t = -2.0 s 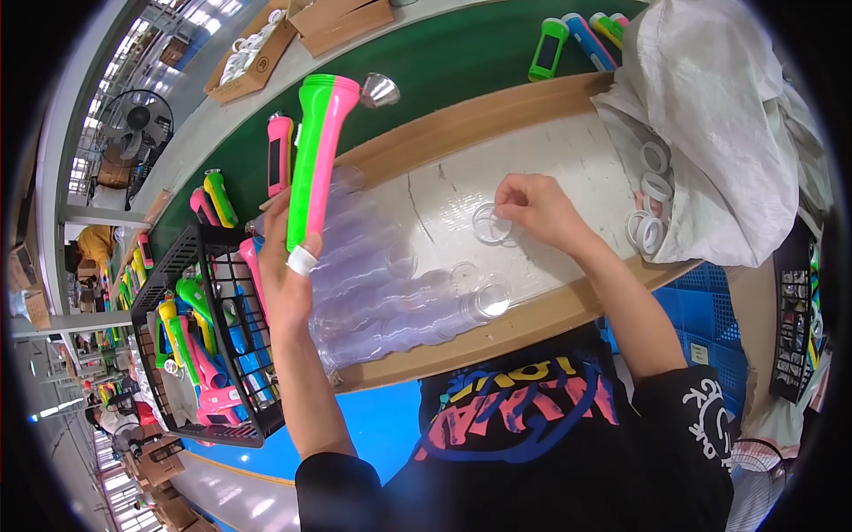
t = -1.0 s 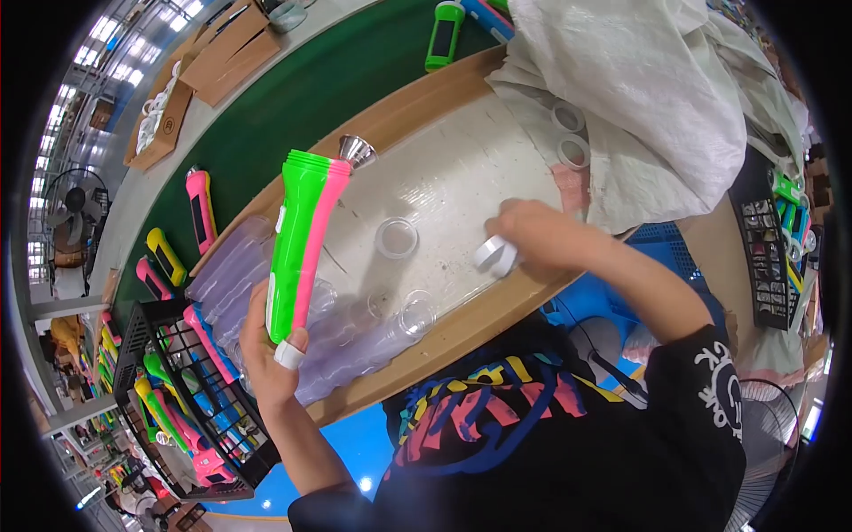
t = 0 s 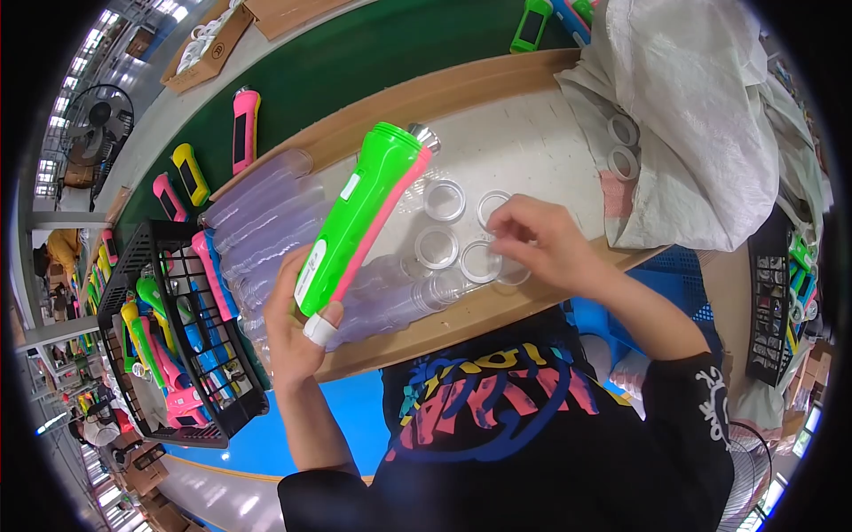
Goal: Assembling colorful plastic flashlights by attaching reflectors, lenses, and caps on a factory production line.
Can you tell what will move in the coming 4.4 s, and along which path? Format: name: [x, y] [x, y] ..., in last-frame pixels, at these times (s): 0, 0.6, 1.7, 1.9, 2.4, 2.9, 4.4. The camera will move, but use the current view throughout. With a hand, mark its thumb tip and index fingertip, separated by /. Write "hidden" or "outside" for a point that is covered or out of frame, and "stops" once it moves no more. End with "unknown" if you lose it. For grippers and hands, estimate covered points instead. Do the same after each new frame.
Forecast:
green and pink flashlight: [362, 217] [382, 271] [466, 269] [479, 322] [465, 237] [480, 210] [372, 6]
pink and yellow flashlight: [245, 130] [245, 130] [245, 130] [245, 130] [245, 130] [245, 130] [281, 96]
white plastic ring cap: [481, 261] [478, 229] [503, 231] [529, 314] [505, 221] [500, 177] outside
white plastic ring cap: [495, 210] [495, 210] [495, 210] [495, 210] hidden hidden [466, 183]
left hand: [345, 306]/[319, 248] [338, 364]/[329, 299] [397, 349]/[389, 273] [409, 350]/[415, 291] [407, 289]/[421, 230] [448, 258]/[441, 200] [301, 126]/[272, 127]
right hand: [496, 247]/[494, 226] [487, 260]/[479, 187] [523, 259]/[495, 209] [547, 301]/[498, 249] [528, 166]/[471, 191] [520, 133]/[483, 158] [467, 213]/[459, 154]

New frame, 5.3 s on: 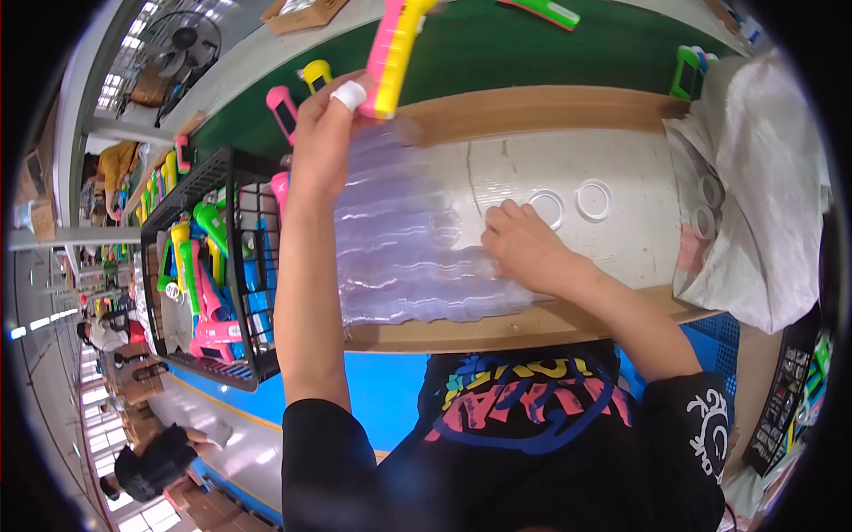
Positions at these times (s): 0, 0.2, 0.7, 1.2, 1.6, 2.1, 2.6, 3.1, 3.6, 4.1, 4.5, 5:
pink and yellow flashlight: [393, 53] [398, 80] [414, 104] [456, 121] [509, 206] [490, 232] [538, 302] [564, 316] [563, 242] [586, 262] [621, 302] [584, 240]
white plastic ring cap: [594, 199] [594, 199] [594, 199] [589, 201] [591, 198] [589, 221] [612, 273] [636, 286] [601, 213] [618, 204] [666, 249] [629, 199]
clear round lens: [495, 261] [506, 261] [524, 242] [590, 201] [591, 198] [595, 222] hidden hidden hidden hidden [683, 249] hidden
left hand: [359, 78]/[373, 76] [363, 119]/[374, 107] [378, 159]/[388, 137] [409, 177]/[422, 153] [443, 251]/[454, 221] [417, 257]/[445, 258] [474, 371]/[496, 285] [502, 356]/[557, 293] [525, 290]/[570, 240] [568, 314]/[579, 273] [600, 371]/[600, 313] [571, 291]/[563, 238]
right hand: [501, 267]/[496, 248] [513, 266]/[506, 249] [516, 259]/[514, 253] [591, 201]/[593, 175] [586, 231]/[592, 174] [588, 252]/[602, 188] [611, 310]/[617, 221] [644, 288]/[600, 249] [615, 180]/[583, 197] [679, 215]/[633, 170] [701, 279]/[676, 232] [652, 203]/[645, 193]

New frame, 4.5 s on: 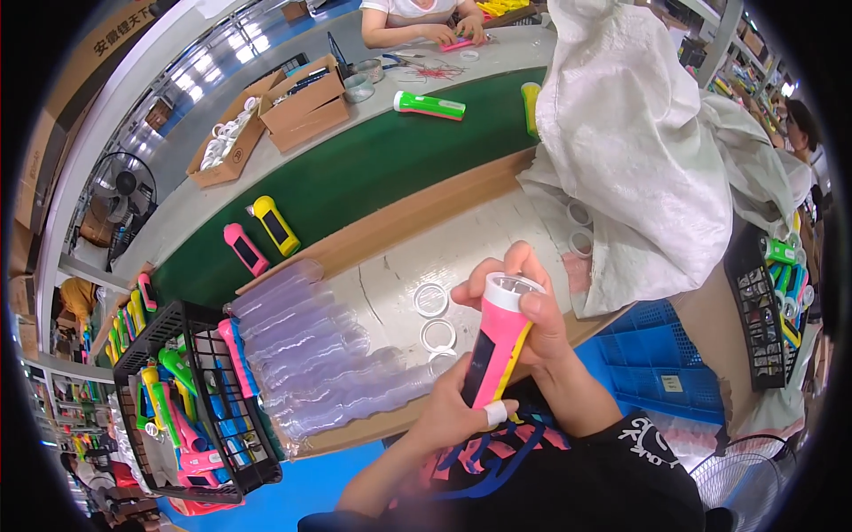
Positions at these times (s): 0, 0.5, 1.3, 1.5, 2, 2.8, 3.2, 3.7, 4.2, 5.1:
pink and yellow flashlight: [495, 346] [463, 309] [379, 185] stops
yellow and green flashlight: [276, 225] [276, 225] [276, 225] [276, 225] [274, 206] [428, 304] [446, 307] [494, 313] [537, 319] [489, 280]
white plastic ring cap: [514, 289] [486, 261] [356, 165] stops
white plastic ring cap: [430, 299] [430, 299] [430, 299] [430, 300] [420, 278] [465, 287] [480, 304] hidden hidden [507, 263]
left hand: [512, 406]/[497, 361] [471, 354]/[449, 315] [341, 235]/[350, 230] [356, 280]/[354, 262] [288, 216]/[279, 214] [359, 387]/[361, 344] [346, 390]/[392, 363] [366, 393]/[397, 329] [403, 355]/[438, 327] [415, 324]/[443, 288]
right hand: [535, 297]/[508, 273] [490, 260]/[489, 253] [472, 301]/[462, 265] [452, 313]/[427, 284] [427, 307]/[417, 260] [450, 313]/[446, 248] [461, 333]/[448, 276] [486, 345]/[473, 283] [500, 264]/[473, 264] [496, 240]/[471, 250]

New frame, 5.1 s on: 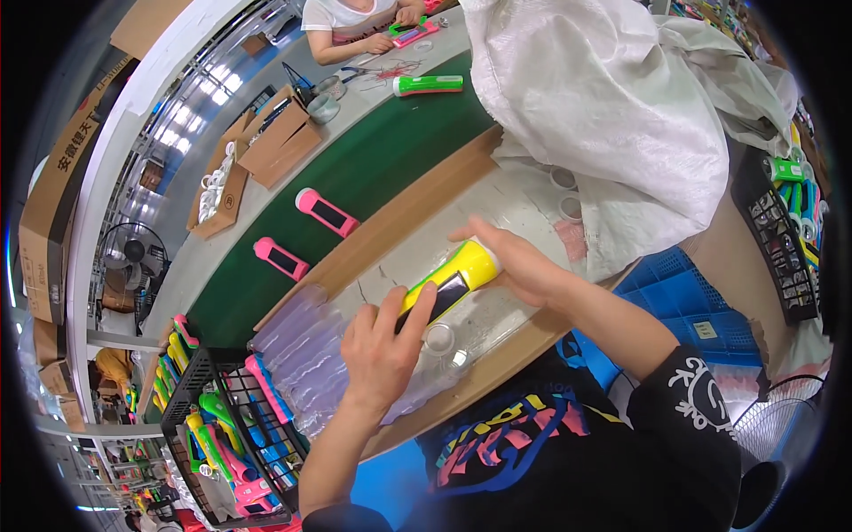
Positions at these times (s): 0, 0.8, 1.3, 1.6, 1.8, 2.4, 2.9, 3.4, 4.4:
yellow and green flashlight: [443, 285] [453, 326] [461, 341] [449, 333] [462, 373] [472, 316] [469, 311] [473, 344] [478, 352]
white plastic ring cap: [487, 253] [457, 269] [474, 284] [460, 283] [476, 287] [512, 297] [507, 291] hidden hidden
left hand: [412, 330]/[428, 291] [483, 364]/[473, 340] [490, 379]/[464, 339] [460, 376]/[440, 335] [454, 398]/[450, 351] [434, 363]/[438, 321] [426, 346]/[431, 310] [434, 382]/[439, 339] [436, 387]/[438, 343]
right hand: [474, 230]/[456, 244] [465, 250]/[449, 247] [477, 284]/[455, 265] [474, 279]/[452, 264] [476, 309]/[455, 314] [479, 259]/[464, 284] [482, 252]/[459, 275] [484, 318]/[459, 311] [499, 315]/[466, 309]

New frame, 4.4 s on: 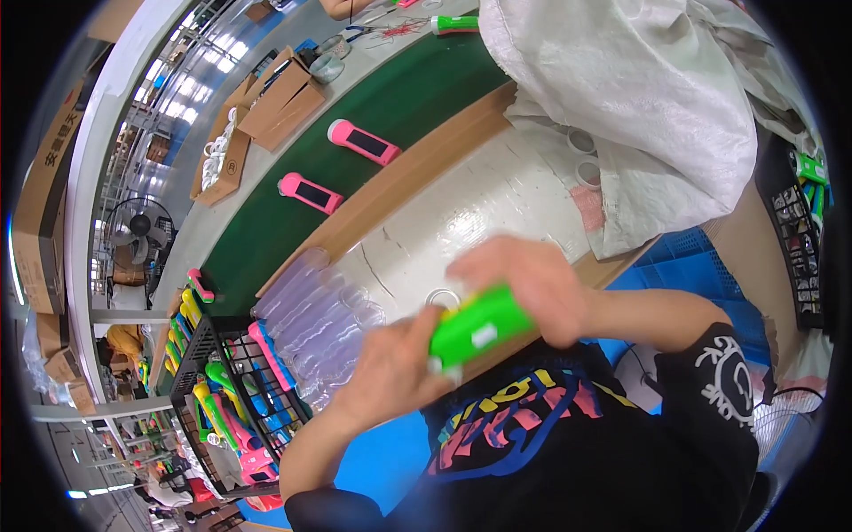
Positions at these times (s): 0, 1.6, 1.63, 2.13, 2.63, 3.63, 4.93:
yellow and green flashlight: [479, 329] [459, 319] [461, 320] [465, 296] [306, 181] stops
pink and blue flashlight: [310, 193] [310, 193] [310, 193] [310, 193] [310, 193] [310, 193] [332, 212]
white plastic ring cap: hidden [462, 242] [463, 246] [465, 228] [275, 189] stops
white plastic ring cap: [443, 302] [443, 302] [443, 302] [443, 302] [443, 302] [448, 247] [450, 221]
left hand: [437, 360]/[440, 313] [437, 333]/[484, 316] [437, 333]/[488, 317] [453, 315]/[478, 302] [389, 286]/[379, 257] [410, 282]/[409, 278] [288, 247]/[299, 216]
right hand: [504, 288]/[469, 279] [485, 215]/[452, 222] [484, 216]/[450, 223] [469, 210]/[450, 208] [583, 149]/[589, 140] [456, 268]/[438, 230] [454, 251]/[443, 187]

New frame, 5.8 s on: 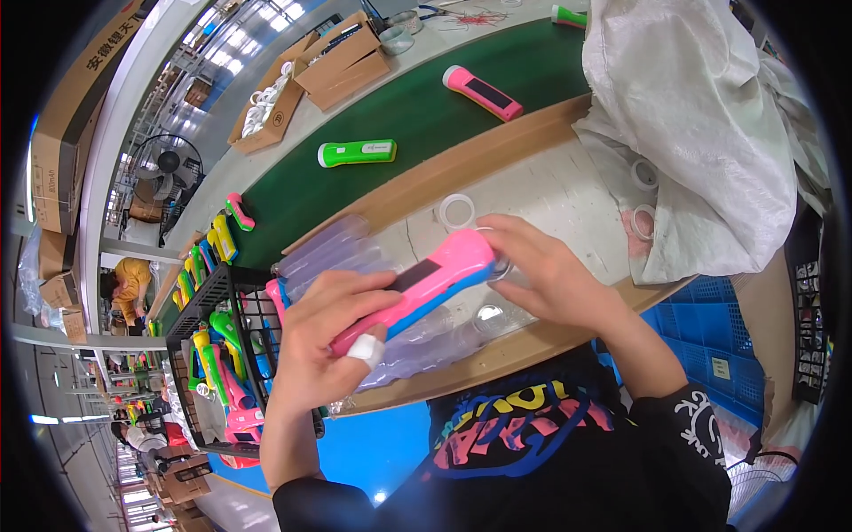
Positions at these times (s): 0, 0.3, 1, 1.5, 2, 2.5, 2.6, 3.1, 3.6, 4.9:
pink and blue flashlight: [415, 293] [441, 311] [483, 305] [498, 347] [472, 276] [487, 285] [478, 293] [506, 334] [521, 348] [412, 199]
white plastic ring cap: [495, 258] [519, 280] [547, 271] [527, 254] [510, 240] [528, 245] [493, 232] [510, 259] [522, 274] [402, 146]
left hand: [374, 330]/[390, 297] [408, 355]/[416, 306] [454, 339]/[459, 287] [474, 399]/[495, 336] [449, 323]/[462, 276] [477, 327]/[469, 276] [481, 324]/[469, 280] [475, 345]/[532, 339] [506, 416]/[554, 361] [396, 208]/[422, 203]
right hand: [503, 283]/[486, 232] [510, 321]/[490, 242] [538, 232]/[490, 235] [552, 306]/[515, 299] [505, 199]/[473, 220] [510, 190]/[484, 216] [519, 206]/[490, 209] [512, 238]/[498, 236] [548, 250]/[523, 255] [505, 229]/[505, 207]

